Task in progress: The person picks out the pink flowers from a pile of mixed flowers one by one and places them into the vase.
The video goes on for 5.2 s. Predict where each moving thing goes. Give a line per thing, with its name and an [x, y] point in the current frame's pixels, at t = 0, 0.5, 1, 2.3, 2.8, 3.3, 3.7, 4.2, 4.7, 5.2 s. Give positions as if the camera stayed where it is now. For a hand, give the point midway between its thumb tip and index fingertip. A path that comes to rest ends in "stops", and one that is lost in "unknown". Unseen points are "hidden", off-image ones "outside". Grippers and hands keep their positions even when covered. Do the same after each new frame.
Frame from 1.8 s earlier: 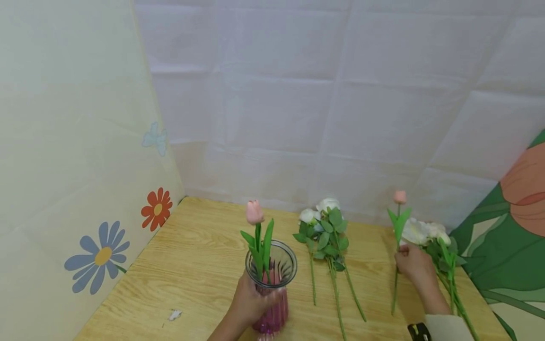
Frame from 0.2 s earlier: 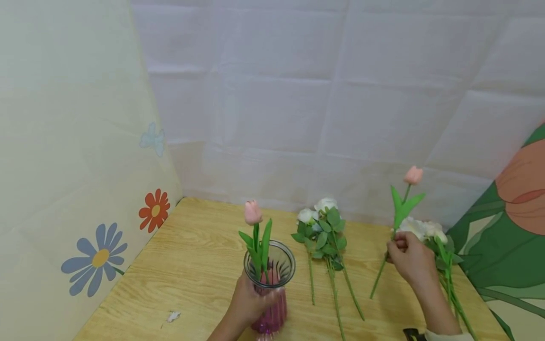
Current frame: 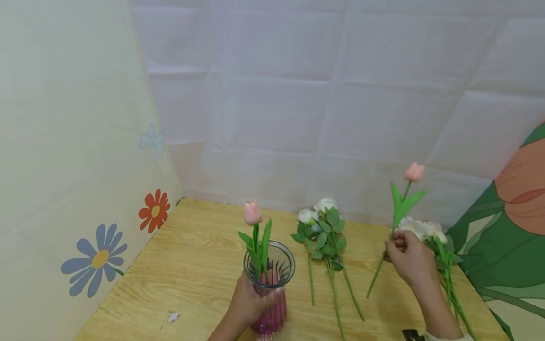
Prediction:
pink tulip: [395, 223] [393, 221] [390, 217] [376, 199] [367, 192] [360, 186] [352, 184] [344, 184] [333, 186] [326, 189]
right hand: [401, 238] [397, 237] [390, 235] [371, 221] [363, 215] [353, 212] [346, 210] [337, 209] [328, 213] [322, 216]

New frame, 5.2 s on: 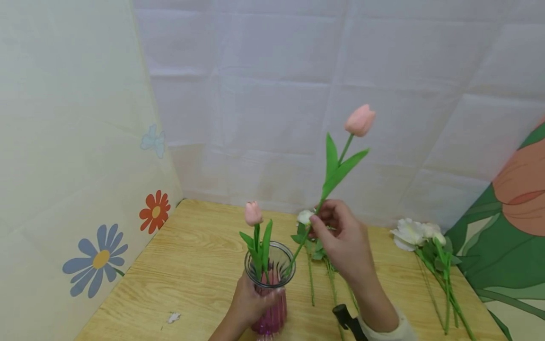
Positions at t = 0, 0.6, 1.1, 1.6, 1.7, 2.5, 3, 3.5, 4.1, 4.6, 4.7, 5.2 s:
pink tulip: [326, 189] [317, 194] [307, 200] [299, 205] [297, 207] [288, 214] [283, 218] [280, 221] [272, 262] stops
right hand: [323, 216] [315, 221] [307, 227] [301, 233] [300, 233] [293, 241] [290, 244] [289, 247] [291, 246] [298, 243] [300, 243] [309, 241]

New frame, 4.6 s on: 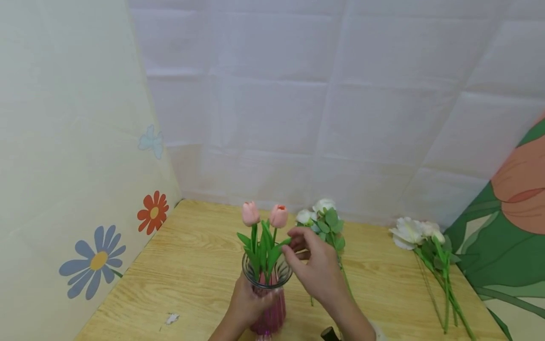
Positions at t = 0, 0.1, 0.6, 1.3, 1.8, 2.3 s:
right hand: [296, 243] [297, 243] [307, 241] [328, 240] [346, 244] [369, 250]

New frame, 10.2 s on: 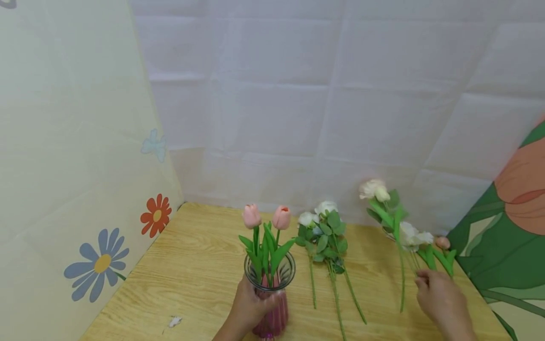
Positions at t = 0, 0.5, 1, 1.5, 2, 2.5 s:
cream rose and white tulip bunch: [397, 234] [371, 235] [350, 238] [339, 245] [337, 247] [337, 250]
right hand: [429, 278] [404, 275] [382, 274] [368, 280] [360, 285] [363, 281]

